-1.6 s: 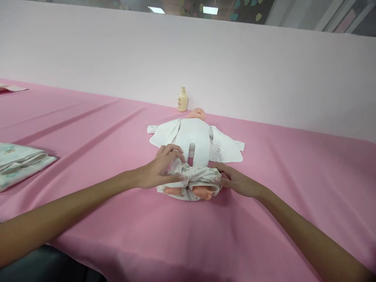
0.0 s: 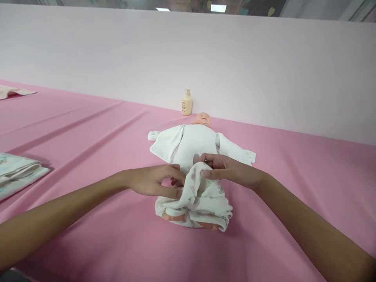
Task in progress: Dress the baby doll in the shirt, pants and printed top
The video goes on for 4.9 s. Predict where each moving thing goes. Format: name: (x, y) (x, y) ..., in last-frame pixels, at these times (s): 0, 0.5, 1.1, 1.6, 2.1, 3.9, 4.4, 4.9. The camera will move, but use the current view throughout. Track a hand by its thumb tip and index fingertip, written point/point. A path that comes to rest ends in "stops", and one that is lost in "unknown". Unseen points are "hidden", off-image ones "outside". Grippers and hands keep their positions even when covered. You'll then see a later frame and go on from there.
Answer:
printed baby pants: (195, 197) (194, 190) (193, 190) (194, 189) (194, 188) (198, 181) (198, 178) (197, 175)
left hand: (181, 194)/(184, 197) (181, 165)/(178, 172) (178, 164)/(171, 165) (178, 154)/(188, 162) (180, 152)/(183, 159) (187, 141)/(178, 145) (186, 134)/(181, 140) (186, 134)/(186, 139)
right hand: (201, 174)/(201, 172) (201, 164)/(204, 164) (202, 164)/(209, 165) (213, 163)/(205, 168) (212, 160)/(204, 162) unknown

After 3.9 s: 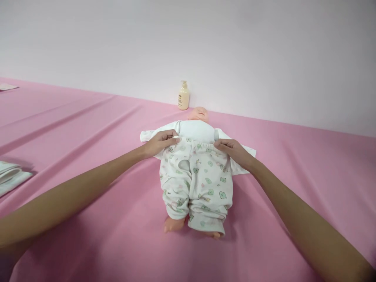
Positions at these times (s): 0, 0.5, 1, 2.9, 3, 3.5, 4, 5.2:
printed baby pants: (196, 182) (196, 178) (195, 174) (195, 174) (195, 175) (196, 173) (196, 173) (193, 176)
left hand: (183, 139)/(174, 143) (183, 131)/(177, 137) (182, 131)/(183, 136) (180, 140)/(177, 136) (178, 138)/(177, 136) (188, 124)/(183, 128) (183, 127)/(181, 127) (161, 216)/(150, 218)

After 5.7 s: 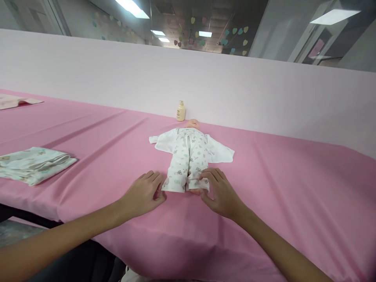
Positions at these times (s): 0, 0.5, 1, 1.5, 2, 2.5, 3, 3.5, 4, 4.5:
left hand: (161, 191)/(157, 191) (188, 190)/(188, 186) (186, 193)/(187, 191) (167, 191)/(163, 181) (162, 191)/(159, 190) (158, 193)/(159, 190) (181, 192)/(189, 174) (186, 130)/(183, 132) (188, 127)/(182, 130) (178, 130)/(176, 129)
right hand: (202, 188)/(199, 181) (209, 190)/(209, 190) (213, 196)/(215, 197) (195, 198)/(195, 192) (185, 191)/(185, 193) (193, 192)/(192, 190) (198, 176)/(191, 168) (196, 131)/(198, 132) (200, 128)/(204, 132) (208, 134)/(208, 132)

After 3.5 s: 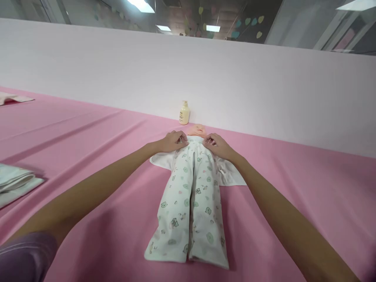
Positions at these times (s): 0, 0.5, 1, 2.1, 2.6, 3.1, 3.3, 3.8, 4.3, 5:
printed baby pants: (192, 192) (192, 191) (193, 190) (191, 193) (191, 193) (192, 191) (192, 191) (192, 189) (191, 181) (190, 180)
left hand: (189, 142)/(185, 142) (192, 137)/(184, 140) (179, 140)/(177, 138) (178, 177)/(175, 178) (178, 181)/(177, 177) (176, 179)/(177, 177) (174, 179)/(176, 176) (183, 213)/(188, 210) (176, 210)/(175, 208) (180, 197)/(173, 181)
right hand: (202, 142)/(204, 143) (208, 139)/(212, 143) (217, 146)/(217, 142) (220, 186)/(215, 185) (221, 191)/(217, 194) (220, 189)/(219, 188) (222, 186)/(220, 186) (200, 215)/(196, 213) (207, 208)/(209, 214) (211, 197)/(214, 180)

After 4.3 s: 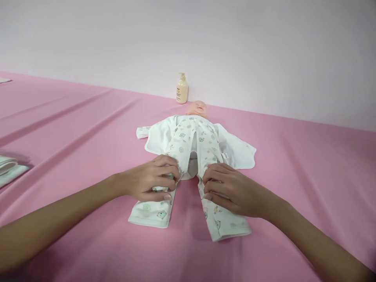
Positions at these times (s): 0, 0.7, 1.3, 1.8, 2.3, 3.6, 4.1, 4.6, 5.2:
printed baby pants: (189, 164) (188, 164) (198, 146) (189, 161) (188, 171) (186, 180) stops
printed long-sleeved baby top: (196, 139) (196, 139) (196, 139) (196, 139) (196, 139) (206, 139) (198, 133) (195, 138) (195, 142)
left hand: (171, 195)/(170, 193) (176, 181)/(168, 165) (173, 159)/(163, 128) (174, 196)/(167, 152) (173, 217)/(164, 174) (228, 127)/(227, 124) (197, 110)/(197, 107) (215, 115)/(213, 117) (227, 133)/(222, 133)
right hand: (206, 193)/(208, 199) (211, 181)/(215, 163) (223, 156)/(225, 141) (201, 187)/(213, 156) (226, 193)/(233, 172) (210, 147)/(218, 150) (195, 160)/(195, 159) (225, 156)/(223, 162) (246, 145)/(241, 140)

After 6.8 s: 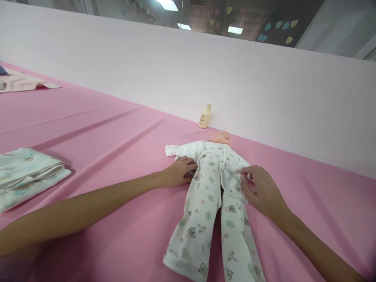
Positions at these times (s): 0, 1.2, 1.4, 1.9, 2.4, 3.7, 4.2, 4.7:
printed long-sleeved baby top: (221, 164) (226, 172) (226, 170) (220, 169) (221, 169) (221, 166) (225, 167) (224, 168)
left hand: (194, 177)/(198, 173) (196, 184)/(196, 185) (196, 182)/(195, 180) (181, 163)/(171, 166) (210, 164)/(206, 168) (197, 180)/(198, 171) (199, 186)/(199, 178) (193, 182)/(194, 179)
right hand: (243, 179)/(240, 177) (251, 204)/(264, 213) (252, 209)/(263, 218) (227, 153)/(227, 155) (183, 142)/(198, 143) (228, 145)/(234, 151) (237, 175)/(237, 176) (226, 185)/(224, 187)

